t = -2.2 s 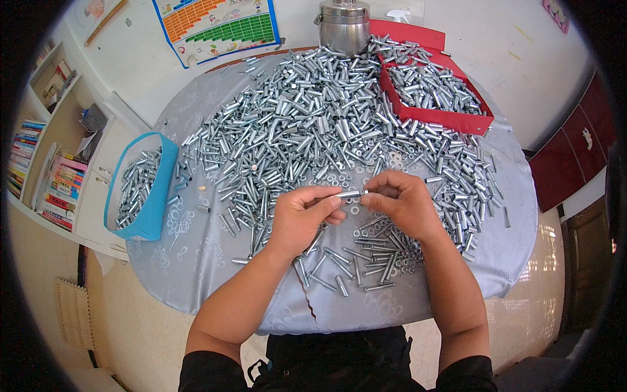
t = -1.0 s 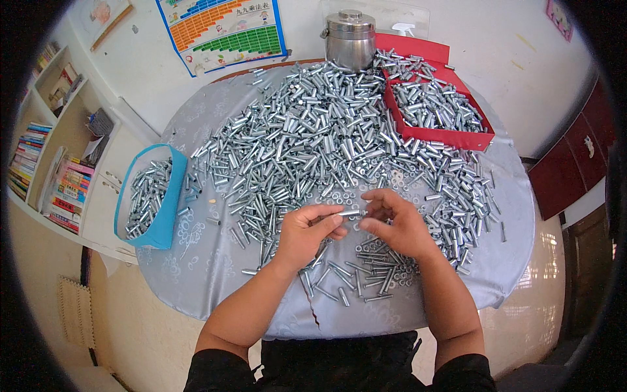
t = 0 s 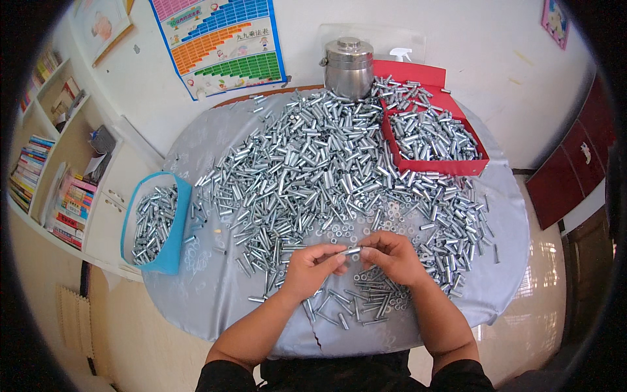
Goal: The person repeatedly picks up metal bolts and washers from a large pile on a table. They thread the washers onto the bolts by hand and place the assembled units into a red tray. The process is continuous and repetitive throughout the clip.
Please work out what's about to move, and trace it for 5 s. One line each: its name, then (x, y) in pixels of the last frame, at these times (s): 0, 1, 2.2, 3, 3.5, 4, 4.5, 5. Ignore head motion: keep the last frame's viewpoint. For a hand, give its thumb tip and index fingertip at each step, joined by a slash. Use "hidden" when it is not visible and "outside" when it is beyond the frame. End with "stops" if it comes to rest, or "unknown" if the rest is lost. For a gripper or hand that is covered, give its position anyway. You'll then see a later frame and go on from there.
silver bolt: hidden hidden (385, 260) (383, 225) (394, 220) (353, 248) (350, 248) (346, 243)
silver metal sleeve: hidden hidden hidden hidden hidden hidden (429, 225) (380, 230)
left hand: (340, 258)/(345, 248) (309, 236)/(312, 230) (324, 244)/(325, 240) (330, 249)/(332, 244) (334, 251)/(335, 246) (344, 261)/(347, 247) (336, 252)/(339, 245) (333, 249)/(337, 241)
right hand: (364, 251)/(361, 250) (411, 210)/(405, 216) (381, 268)/(379, 261) (388, 229)/(380, 216) (390, 221)/(378, 214) (366, 252)/(360, 247) (431, 229)/(429, 220) (391, 228)/(387, 220)

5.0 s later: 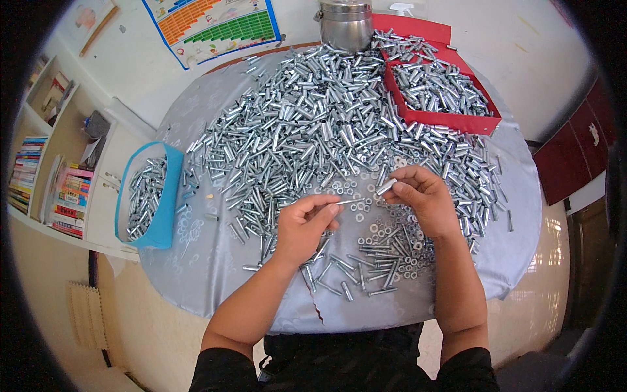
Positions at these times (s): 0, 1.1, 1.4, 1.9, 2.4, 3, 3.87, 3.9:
silver metal sleeve: (386, 186) (353, 210) (345, 203) (343, 202) (344, 201) (349, 207) (346, 203) (346, 203)
small metal washer: hidden hidden hidden (424, 186) (374, 192) (362, 205) hidden hidden
left hand: (333, 208)/(337, 200) (344, 220)/(349, 202) (336, 211)/(341, 198) stops
right hand: (398, 184)/(393, 175) (367, 215)/(365, 205) (405, 178)/(407, 173) (424, 190)/(426, 185) (379, 198)/(381, 194) (364, 211)/(365, 200) (385, 196)/(388, 192) (379, 199)/(381, 196)

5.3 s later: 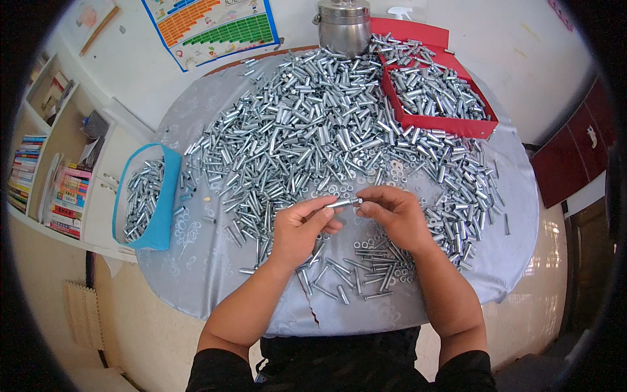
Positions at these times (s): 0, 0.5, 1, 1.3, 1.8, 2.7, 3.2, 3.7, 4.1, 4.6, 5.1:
silver metal sleeve: (340, 203) (342, 208) (345, 209) (345, 209) (344, 210) (346, 208) (349, 213) hidden hidden hidden hidden
left hand: (328, 211)/(334, 198) (333, 214)/(337, 202) (335, 215)/(341, 204) (334, 216)/(340, 204) (334, 216)/(340, 204) (334, 214)/(340, 203) (335, 219)/(341, 208) (313, 203)/(317, 193) (307, 201)/(314, 194) (310, 200)/(314, 191) (313, 201)/(318, 194)
right hand: (365, 208)/(361, 199) (364, 205)/(360, 207) (367, 205)/(372, 216) (366, 205)/(374, 219) (366, 218)/(367, 214) (362, 216)/(361, 212) (364, 210)/(360, 211) (446, 155)/(429, 142) (419, 167)/(412, 165) (386, 193)/(377, 180) (387, 199)/(386, 187)

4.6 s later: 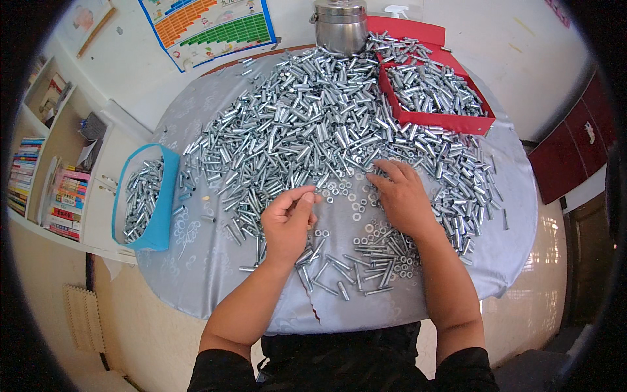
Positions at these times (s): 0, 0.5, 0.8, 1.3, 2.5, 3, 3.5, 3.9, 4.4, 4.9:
silver bolt: hidden (382, 189) (382, 193) (379, 200) (343, 206) (341, 198) (343, 198) (344, 207) (324, 192) (328, 193)
silver metal sleeve: hidden hidden hidden hidden (436, 174) (416, 167) (368, 186) (347, 206) (324, 192) (327, 193)
left hand: (309, 197)/(313, 189) (312, 198)/(317, 191) (313, 198)/(318, 191) (314, 199)/(319, 193) (331, 212)/(334, 204) (329, 211)/(334, 197) (330, 210)/(336, 198) (336, 215)/(343, 201) (316, 200)/(320, 189) (319, 201)/(322, 188)
right hand: (385, 189)/(376, 177) (386, 196)/(384, 183) (385, 199)/(383, 188) (381, 206)/(379, 196) (426, 172)/(433, 161) (410, 174)/(410, 159) (376, 189)/(374, 179) (362, 210)/(362, 201) (396, 182)/(397, 175) (370, 188)/(372, 181)

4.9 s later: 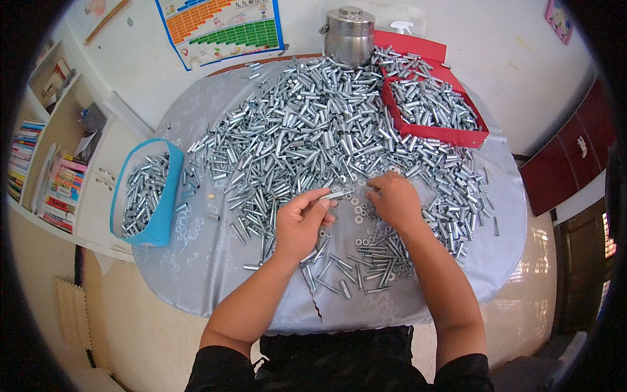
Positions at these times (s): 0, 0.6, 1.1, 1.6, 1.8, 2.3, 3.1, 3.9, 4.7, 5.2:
small metal washer: (370, 188) (366, 187) (354, 200) hidden hidden hidden hidden hidden hidden hidden
right hand: (371, 193)/(373, 187) (370, 191)/(372, 187) (358, 204)/(358, 198) (376, 197)/(377, 192) (369, 202)/(369, 197) (359, 199)/(358, 193) (359, 202)/(360, 198) (365, 200)/(366, 194) (369, 211)/(368, 203) (365, 200)/(370, 197)

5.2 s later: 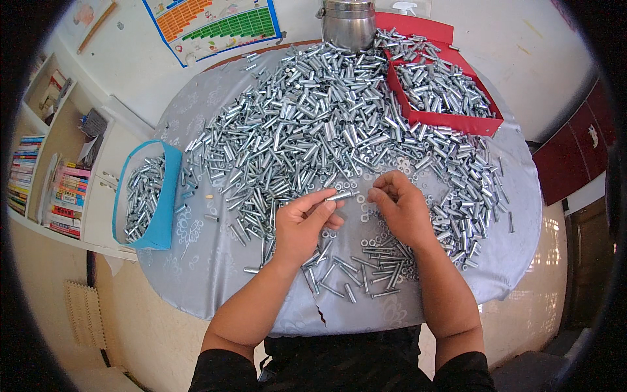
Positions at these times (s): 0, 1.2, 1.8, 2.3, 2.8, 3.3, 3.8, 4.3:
small hex nut: (371, 191) (366, 201) (365, 201) (363, 201) (362, 201) hidden hidden hidden
right hand: (372, 196)/(377, 193) (368, 206)/(366, 202) (368, 204)/(368, 204) (367, 205)/(368, 206) (364, 207)/(364, 203) (367, 202)/(366, 204) (450, 151)/(430, 136) (420, 161)/(413, 162)

